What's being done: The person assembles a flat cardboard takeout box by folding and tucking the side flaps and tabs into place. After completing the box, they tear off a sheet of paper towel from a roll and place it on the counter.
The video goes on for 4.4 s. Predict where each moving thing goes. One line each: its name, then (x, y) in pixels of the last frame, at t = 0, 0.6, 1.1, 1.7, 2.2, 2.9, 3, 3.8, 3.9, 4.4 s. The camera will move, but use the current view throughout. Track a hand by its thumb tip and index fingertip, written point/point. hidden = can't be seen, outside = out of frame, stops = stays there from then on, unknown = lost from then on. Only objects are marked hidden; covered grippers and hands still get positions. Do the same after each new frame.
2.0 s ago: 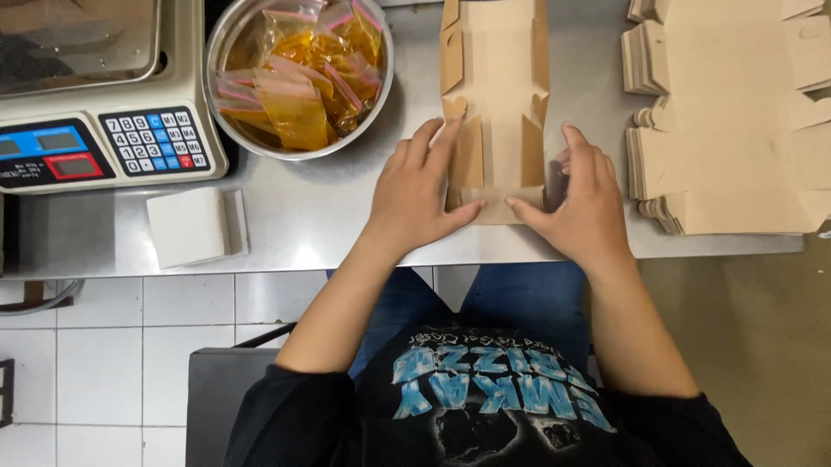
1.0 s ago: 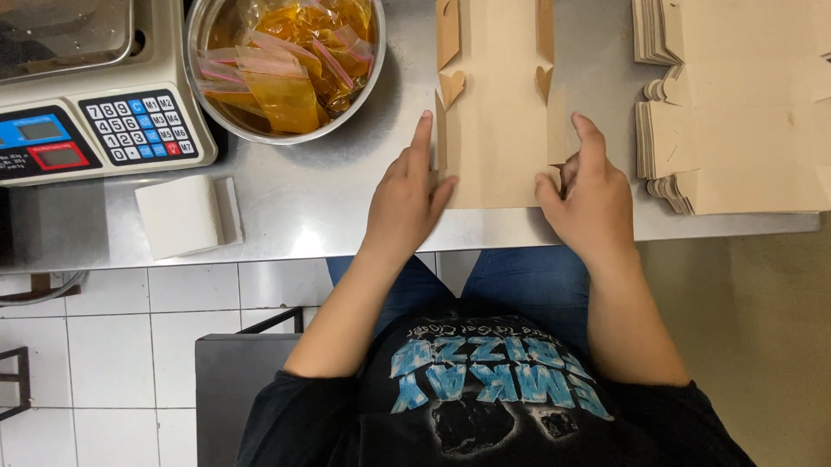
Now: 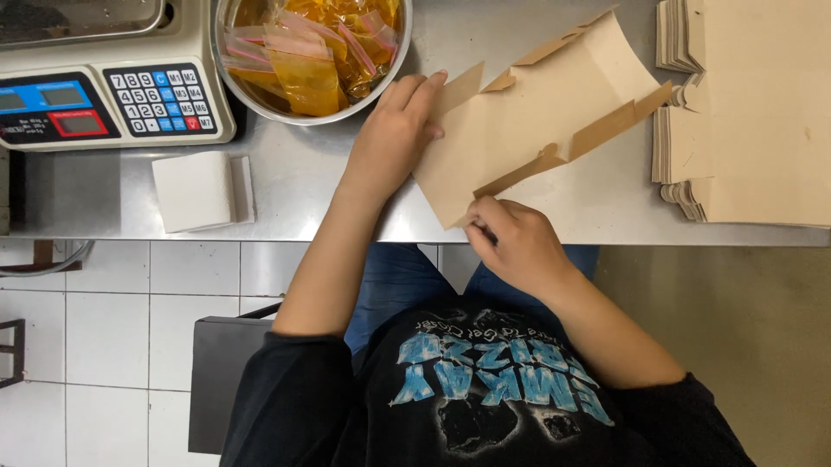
brown cardboard takeout box: (535, 119) (503, 120) (535, 117) (547, 121) (547, 120) (554, 116) (555, 114) (559, 123) (554, 138) (524, 130)
left hand: (432, 131)/(440, 75) (409, 204)/(412, 190) (450, 171)/(452, 164) (449, 162)/(441, 166) (454, 158)/(442, 167) (457, 162)/(433, 141) (461, 162)/(437, 141) (478, 182)/(450, 117) (473, 144)/(471, 107) (459, 213)/(449, 165)
right hand: (475, 223)/(476, 224) (456, 193)/(450, 170) (488, 162)/(491, 165) (481, 145)/(475, 148) (482, 144)/(476, 152) (479, 142)/(462, 148) (477, 146)/(460, 151) (465, 171)/(470, 182) (462, 199)/(464, 212) (544, 216)/(536, 223)

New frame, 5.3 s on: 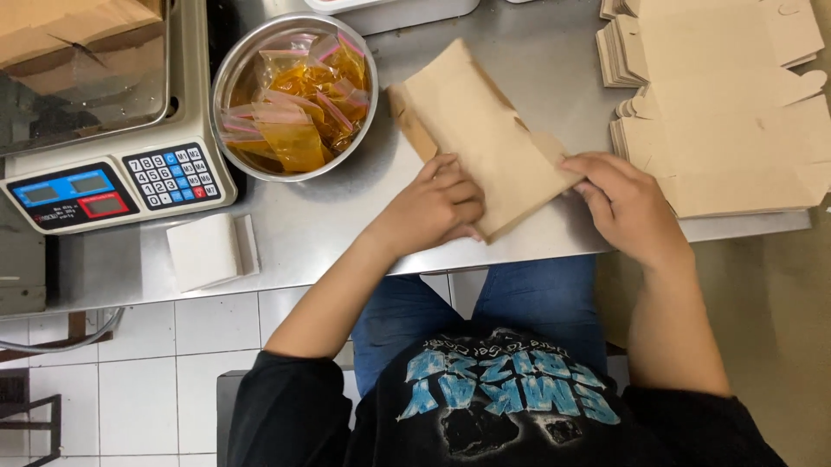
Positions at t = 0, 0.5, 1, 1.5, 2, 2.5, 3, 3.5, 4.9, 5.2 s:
brown cardboard takeout box: (483, 143) (473, 164) (470, 152) (473, 146) (472, 146) (472, 145) (471, 145) (469, 146) (484, 137) (501, 126)
left hand: (485, 239)/(475, 216) (547, 212)/(544, 202) (531, 172)/(526, 171) (536, 163)/(535, 167) (542, 166)/(539, 170) (544, 167)/(540, 166) (545, 168)/(538, 170) (541, 172)/(536, 174) (448, 225)/(451, 181) (458, 193)/(455, 172)
right hand: (585, 183)/(564, 165) (588, 140)/(562, 105) (572, 181)/(579, 170) (563, 170)/(565, 174) (564, 167)/(562, 167) (568, 169)/(576, 146) (562, 170)/(575, 148) (555, 172)/(570, 164) (571, 180)/(583, 176) (547, 205)/(561, 207)

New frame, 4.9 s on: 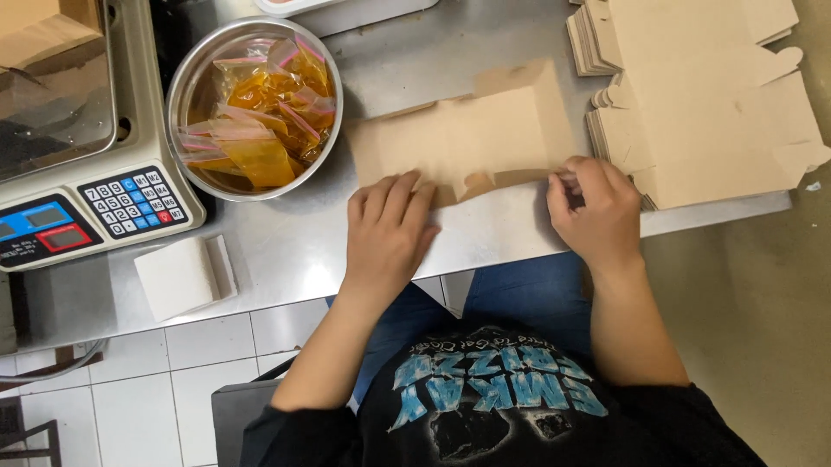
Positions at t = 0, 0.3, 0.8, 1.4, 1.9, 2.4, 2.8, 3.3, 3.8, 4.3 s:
brown cardboard takeout box: (461, 137) (477, 125) (463, 136) (463, 102) (438, 120) (457, 120) (464, 133) (470, 139) (477, 128) (481, 125)
left hand: (431, 230)/(429, 187) (438, 198)/(434, 177) (468, 203)/(459, 167) (409, 158)/(409, 123) (451, 241)/(381, 190) (427, 212)/(378, 151) (393, 199)/(381, 158) (423, 204)/(417, 208) (431, 180)/(421, 186) (441, 156)/(434, 165)
right hand: (554, 175)/(565, 171) (531, 203)/(544, 205) (523, 107)/(560, 85) (529, 95)/(520, 95) (511, 126)/(497, 131) (509, 149)/(500, 151) (492, 185)/(492, 187) (465, 188)/(474, 199) (465, 178)/(461, 188) (468, 167)/(459, 182)

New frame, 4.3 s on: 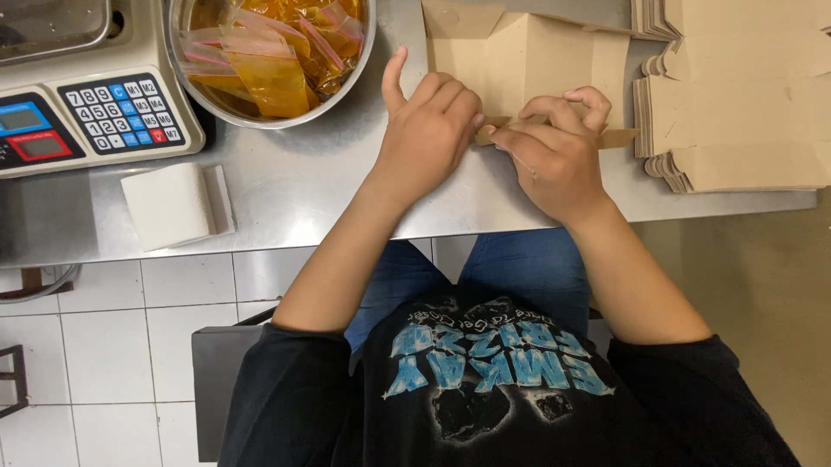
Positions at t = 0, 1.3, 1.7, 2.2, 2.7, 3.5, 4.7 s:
brown cardboard takeout box: (527, 75) (527, 62) (528, 60) (525, 60) (515, 58) (518, 64) (498, 123)
left hand: (476, 107)/(467, 116) (482, 116)/(475, 126) (484, 123)/(478, 128) (487, 124)/(480, 130) (504, 119)/(483, 134) (425, 99)/(437, 77) (427, 151)/(442, 139)
right hand: (505, 122)/(493, 138) (490, 121)/(511, 131) (513, 120)/(546, 113) (509, 122)/(542, 122) (512, 118)/(538, 117) (458, 175)/(482, 140) (570, 161)/(558, 142)

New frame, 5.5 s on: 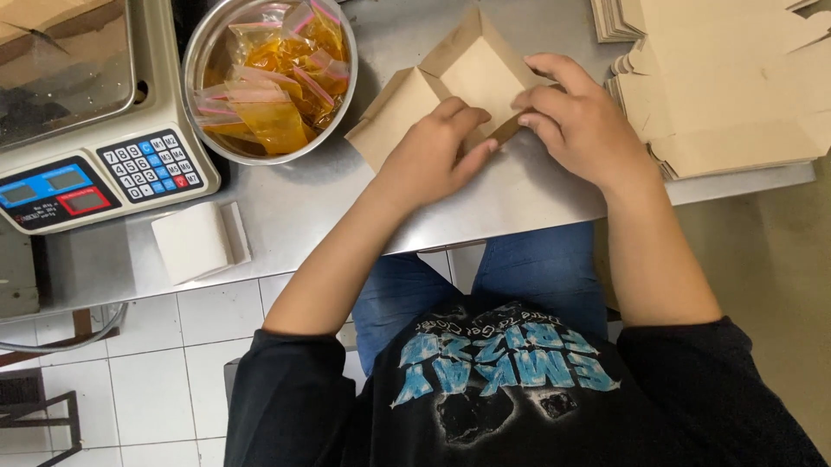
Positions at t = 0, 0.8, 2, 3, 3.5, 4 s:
brown cardboard takeout box: (448, 99) (449, 104) (450, 111) (445, 108) (439, 96) (487, 100)
left hand: (491, 144)/(489, 120) (506, 109)/(501, 121) (499, 122)/(492, 126) (501, 133)/(493, 125) (485, 129)/(489, 133) (503, 162)/(506, 162)
right hand: (525, 114)/(519, 105) (510, 133)/(507, 135) (519, 129)/(523, 126) (525, 134)/(531, 120) (537, 96)/(565, 52) (552, 68)/(565, 29)

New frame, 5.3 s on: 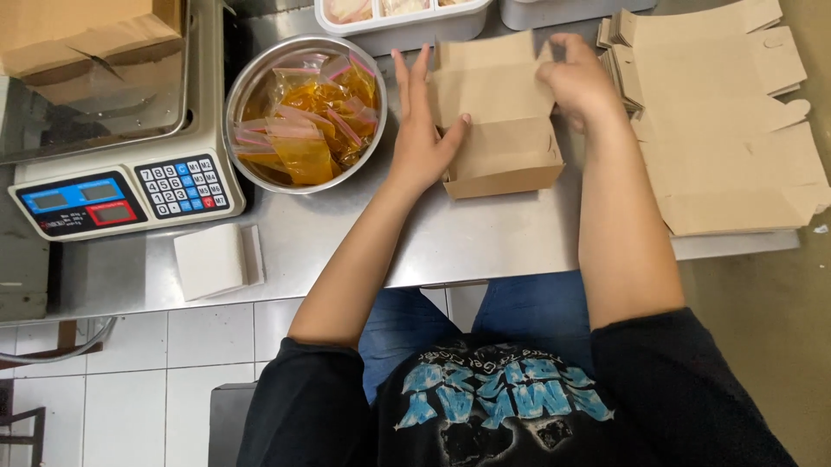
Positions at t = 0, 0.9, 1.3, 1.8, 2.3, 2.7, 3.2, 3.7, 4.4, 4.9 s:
brown cardboard takeout box: (496, 119) (491, 134) (493, 133) (465, 135) (459, 138) stops
left hand: (465, 115)/(425, 49) (456, 91)/(494, 55) (510, 166)/(518, 148) (478, 196)/(490, 183) (482, 191)/(486, 213) (497, 194)/(493, 218) (499, 200)/(495, 210) (500, 197)/(496, 205) (498, 200)/(488, 207) (494, 201)/(492, 207)
right hand: (548, 72)/(553, 39) (545, 107)/(543, 65) (564, 121)/(562, 107) (537, 156)/(518, 151) (511, 178)/(514, 184) (512, 179)/(505, 183) (503, 185)/(505, 189) (512, 187)/(505, 192) (508, 202)/(502, 197) (503, 200)/(504, 196)

